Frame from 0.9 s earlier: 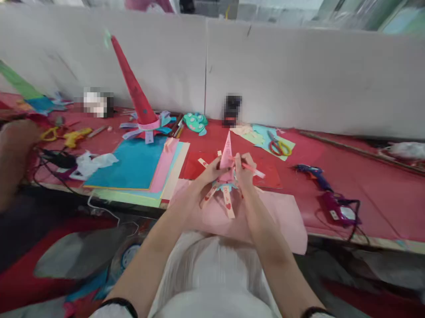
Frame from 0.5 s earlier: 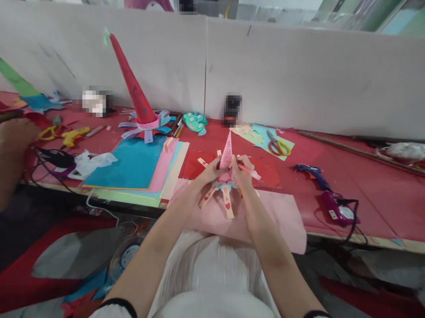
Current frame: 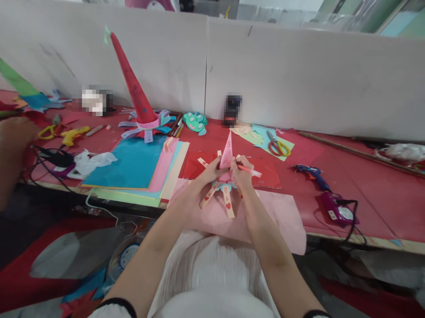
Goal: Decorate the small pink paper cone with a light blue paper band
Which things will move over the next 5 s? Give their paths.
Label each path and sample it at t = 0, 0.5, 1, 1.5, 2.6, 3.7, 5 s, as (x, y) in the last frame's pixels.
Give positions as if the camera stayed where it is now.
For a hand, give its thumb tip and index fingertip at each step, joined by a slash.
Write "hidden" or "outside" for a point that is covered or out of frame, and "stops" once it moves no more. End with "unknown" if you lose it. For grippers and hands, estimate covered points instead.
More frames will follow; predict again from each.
left hand: (229, 173)/(230, 163) (232, 168)/(233, 160) (232, 168)/(232, 160) (228, 161)/(230, 159) (232, 170)/(231, 160) (232, 173)/(232, 159) (228, 170)/(228, 157)
right hand: (232, 159)/(236, 167) (234, 157)/(236, 166) (236, 156)/(238, 166) (237, 155)/(240, 165) (237, 155)/(239, 165) (242, 155)/(243, 165) (242, 158)/(243, 170)

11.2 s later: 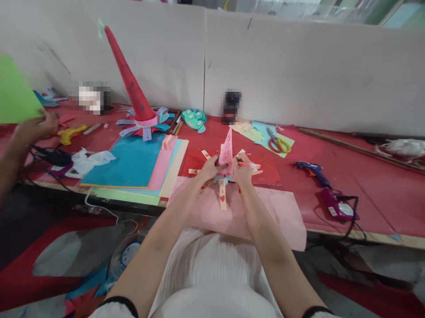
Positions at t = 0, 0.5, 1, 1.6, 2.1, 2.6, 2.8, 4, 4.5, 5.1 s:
red marker pen: (246, 164) (255, 167) (241, 167) (227, 166) (227, 166) (227, 166) (228, 165) (228, 164) (233, 162) (235, 162)
left hand: (228, 165)/(225, 162) (223, 160)/(222, 151) (221, 160)/(221, 150) (220, 162)/(222, 149) (220, 165)/(222, 149) (220, 167)/(222, 150) (219, 168)/(221, 149) (221, 167)/(224, 150) (222, 162)/(227, 153) (222, 159)/(224, 149)
right hand: (235, 157)/(238, 164) (246, 151)/(244, 157) unknown

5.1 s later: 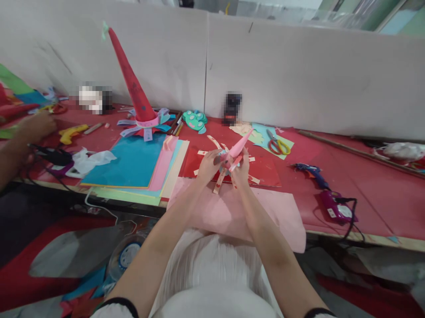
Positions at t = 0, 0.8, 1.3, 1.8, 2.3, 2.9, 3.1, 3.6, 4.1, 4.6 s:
small pink paper cone hat with blue band and radiating strips: (230, 156) (231, 156) (231, 156) (231, 156) (231, 156) (230, 156) (230, 156) (227, 156) (222, 156) (220, 155)
right hand: (230, 155)/(240, 143) (228, 156)/(237, 144) (228, 157)/(235, 144) (229, 156)/(236, 143) (228, 156)/(236, 144) (229, 156)/(234, 145) (228, 156)/(235, 145) (234, 154)/(237, 146) (227, 157)/(230, 149) (236, 155)/(238, 150)

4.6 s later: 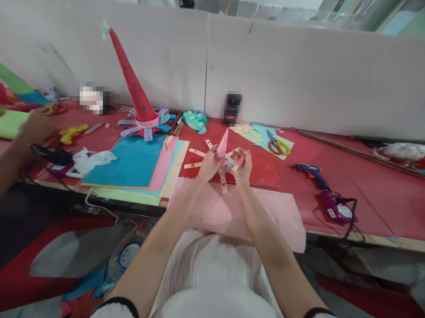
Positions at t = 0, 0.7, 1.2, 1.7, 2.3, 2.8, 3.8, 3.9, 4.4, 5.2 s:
red marker pen: (238, 163) (238, 162) (228, 165) (235, 164) (237, 164) (236, 164) (224, 165) (223, 165) (225, 165) (229, 164)
right hand: (237, 155)/(238, 150) (235, 155)/(238, 150) (226, 159)/(227, 152) (236, 155)/(235, 149) (239, 156)/(239, 148) (238, 156)/(238, 148) (221, 162)/(223, 153) (219, 164)/(223, 153) (221, 163)/(226, 153) (227, 157)/(231, 150)

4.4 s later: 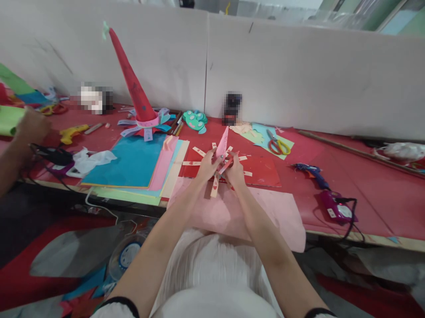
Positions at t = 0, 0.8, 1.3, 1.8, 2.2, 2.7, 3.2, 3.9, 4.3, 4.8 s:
small pink paper cone hat with blue band and radiating strips: (221, 154) (225, 154) (227, 157) (227, 157) (229, 156) (232, 157) (225, 159) (226, 157) (222, 155) (221, 154)
red marker pen: (225, 165) (229, 164) (231, 164) (236, 162) (231, 163) (242, 160) (230, 165) (231, 166) (235, 166) (240, 166)
left hand: (222, 156)/(220, 148) (221, 157)/(223, 149) (218, 159)/(224, 153) (216, 159)/(222, 153) (217, 160)/(223, 153) (213, 153)/(216, 150) (219, 163)/(225, 151) (228, 166)/(228, 154) (222, 157)/(219, 150) (222, 157)/(219, 149)
right hand: (221, 163)/(226, 153) (227, 157)/(231, 150) (227, 157)/(233, 150) (230, 155)/(236, 147) (225, 157)/(233, 149) (235, 153)/(245, 149) (225, 158)/(228, 148) (224, 159)/(230, 151) unknown

